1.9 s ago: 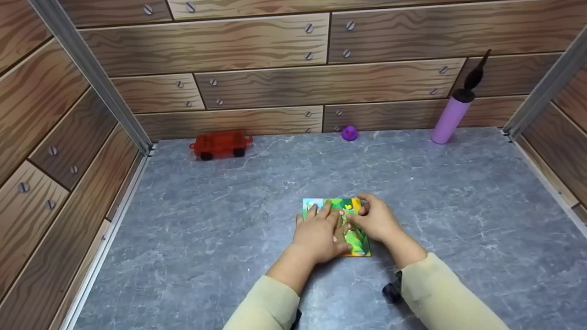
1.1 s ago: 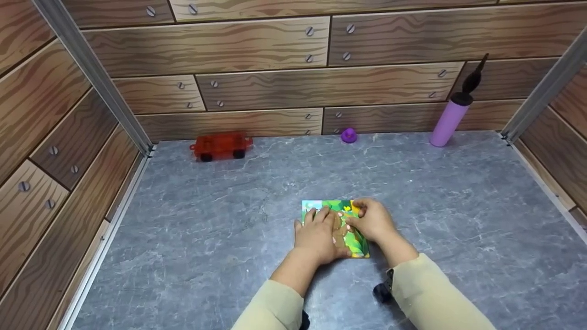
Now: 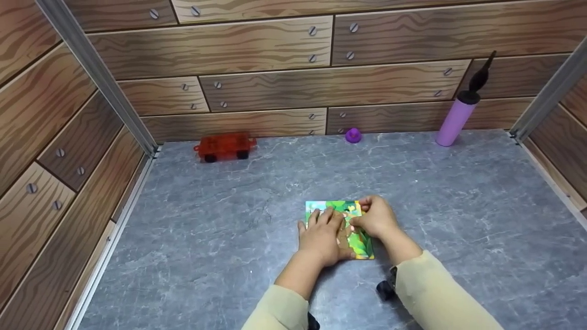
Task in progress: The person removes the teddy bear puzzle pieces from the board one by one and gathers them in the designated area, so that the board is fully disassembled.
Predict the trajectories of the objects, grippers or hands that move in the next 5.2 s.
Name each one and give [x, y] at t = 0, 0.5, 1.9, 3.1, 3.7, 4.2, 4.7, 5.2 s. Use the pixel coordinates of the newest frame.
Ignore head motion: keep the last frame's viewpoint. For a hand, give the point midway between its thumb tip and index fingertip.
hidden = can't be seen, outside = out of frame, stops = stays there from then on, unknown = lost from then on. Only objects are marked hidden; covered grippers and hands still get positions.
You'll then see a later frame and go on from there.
yellow flower corner puzzle piece: [353, 208] [353, 209] [375, 192] stops
right hand: [362, 216] [366, 215] [386, 194] [367, 204] [350, 217] stops

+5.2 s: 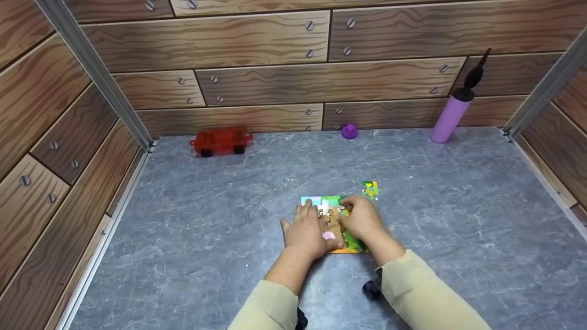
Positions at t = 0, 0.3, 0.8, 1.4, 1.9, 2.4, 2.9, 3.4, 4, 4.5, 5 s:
bear forehead puzzle piece: [331, 204] [330, 204] [331, 204] [332, 204] [341, 198] [377, 180] [396, 182] stops
right hand: [346, 213] [347, 213] [345, 210] [346, 209] [354, 201] [390, 183] [408, 185] [408, 187] [408, 188] [406, 189] [361, 199]

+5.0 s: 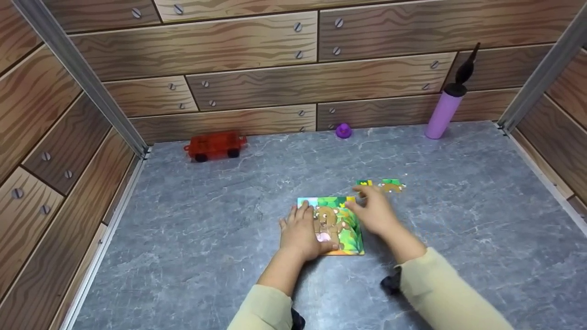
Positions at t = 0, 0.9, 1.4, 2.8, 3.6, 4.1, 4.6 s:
left hand: [332, 227] [330, 225] [319, 221] [318, 222] [314, 216] stops
right hand: [356, 199] [324, 218] stops

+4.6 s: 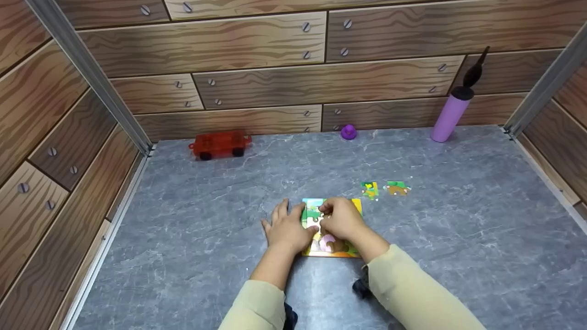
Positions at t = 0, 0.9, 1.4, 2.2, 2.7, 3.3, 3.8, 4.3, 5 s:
blue sky corner puzzle piece: [314, 208] [314, 209] [324, 197] [409, 171] [422, 179] [424, 185] stops
right hand: [331, 220] [328, 216] [340, 204] [421, 179] [435, 185] [438, 190] [436, 191] [428, 186] [380, 203]

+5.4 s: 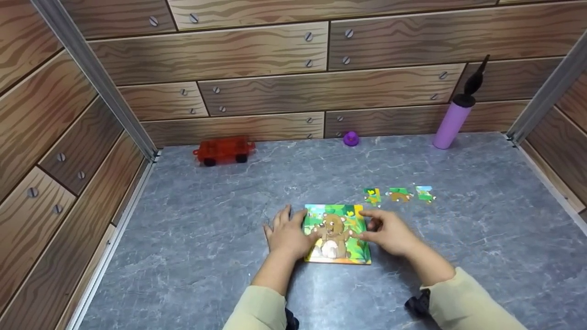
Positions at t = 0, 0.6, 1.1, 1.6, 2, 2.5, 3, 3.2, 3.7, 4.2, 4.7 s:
bear paw and leaves puzzle piece: [353, 233] [353, 233] [353, 233] [353, 233] [353, 233] [354, 234] [353, 233] [353, 232] [353, 230] [367, 216] [417, 187]
left hand: [321, 222] [322, 221] [335, 226] [338, 226] [339, 226] [342, 230] stops
right hand: [365, 226] [363, 236] [364, 236] [364, 236] [364, 236] [363, 237] [363, 237] [363, 237] [363, 235] [378, 217] [427, 190]

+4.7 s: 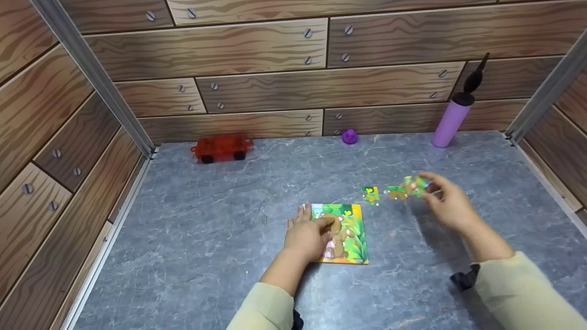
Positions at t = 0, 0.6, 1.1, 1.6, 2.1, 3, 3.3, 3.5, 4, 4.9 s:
bear paw and leaves puzzle piece: [415, 185] [453, 181] [451, 188] stops
right hand: [425, 188] [464, 184] [465, 191] [465, 191] [466, 193] [424, 205] [393, 208] [372, 214] [347, 230] [344, 236]

